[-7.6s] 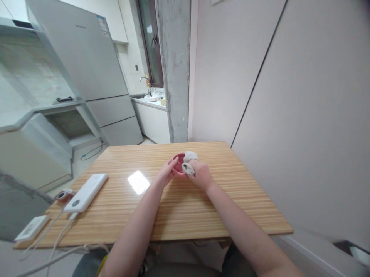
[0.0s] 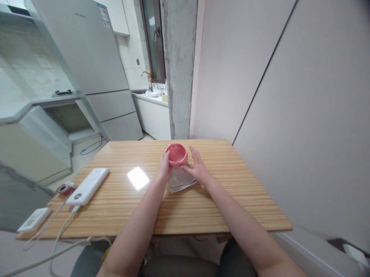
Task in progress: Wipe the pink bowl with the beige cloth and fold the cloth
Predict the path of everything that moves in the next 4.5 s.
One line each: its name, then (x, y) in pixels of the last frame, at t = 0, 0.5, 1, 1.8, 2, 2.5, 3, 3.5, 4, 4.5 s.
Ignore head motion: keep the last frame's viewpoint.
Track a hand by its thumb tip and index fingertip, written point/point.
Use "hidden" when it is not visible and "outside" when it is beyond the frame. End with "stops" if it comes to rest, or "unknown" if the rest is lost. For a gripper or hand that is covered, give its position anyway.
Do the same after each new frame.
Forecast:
pink bowl: (177, 155) (218, 146) (227, 150) stops
beige cloth: (181, 179) (181, 179) (181, 179) (179, 167) (181, 168) (183, 165) (183, 165) (183, 165) (181, 163) (179, 166)
left hand: (171, 150)/(172, 149) (193, 171)/(191, 171) (194, 179)/(191, 179) (161, 148)/(161, 151) (155, 156)/(151, 155) (160, 159)/(157, 154) (162, 166)/(161, 157) (161, 168)/(159, 158) (160, 163)/(156, 153) (188, 171)/(195, 162)
right hand: (182, 168)/(186, 150) (212, 153)/(217, 151) (218, 153)/(226, 151) (198, 167)/(194, 159) (202, 161)/(203, 152) (202, 162)/(205, 158) (203, 162)/(204, 164) (204, 161)/(205, 154) (196, 162)/(199, 156) (193, 164)/(189, 154)

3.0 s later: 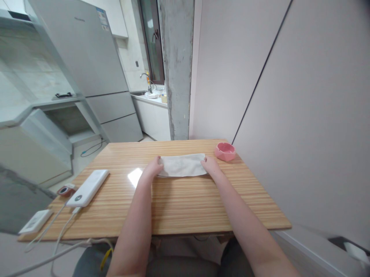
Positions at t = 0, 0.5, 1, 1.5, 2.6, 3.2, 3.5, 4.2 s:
pink bowl: (225, 152) (225, 152) (225, 152) (225, 152) (225, 152) (225, 152) (225, 152) (216, 147)
beige cloth: (182, 165) (182, 165) (180, 163) (177, 166) (236, 176) (240, 177) stops
left hand: (161, 166)/(160, 158) (160, 168)/(158, 159) (159, 163)/(156, 154) (187, 171)/(194, 163) (184, 165)/(184, 168) (182, 167)/(185, 166) (183, 168)/(185, 166) (183, 164)/(184, 165)
right hand: (202, 162)/(203, 164) (203, 161)/(204, 154) (195, 163)/(198, 156) (192, 165)/(188, 154) (236, 173)/(234, 173) (176, 160)/(173, 162) (177, 162)/(174, 163) (212, 151)/(213, 151)

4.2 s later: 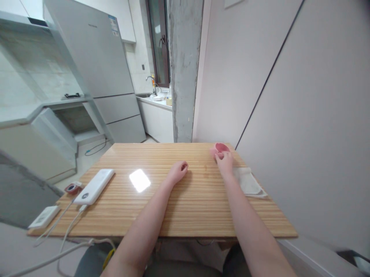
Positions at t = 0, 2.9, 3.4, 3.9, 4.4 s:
pink bowl: (221, 151) (135, 158) (135, 158) (135, 158) (165, 151)
left hand: (187, 167)/(188, 168) (194, 161)/(196, 164) (194, 164)/(197, 164) (145, 153)/(140, 150) (168, 157)/(167, 159)

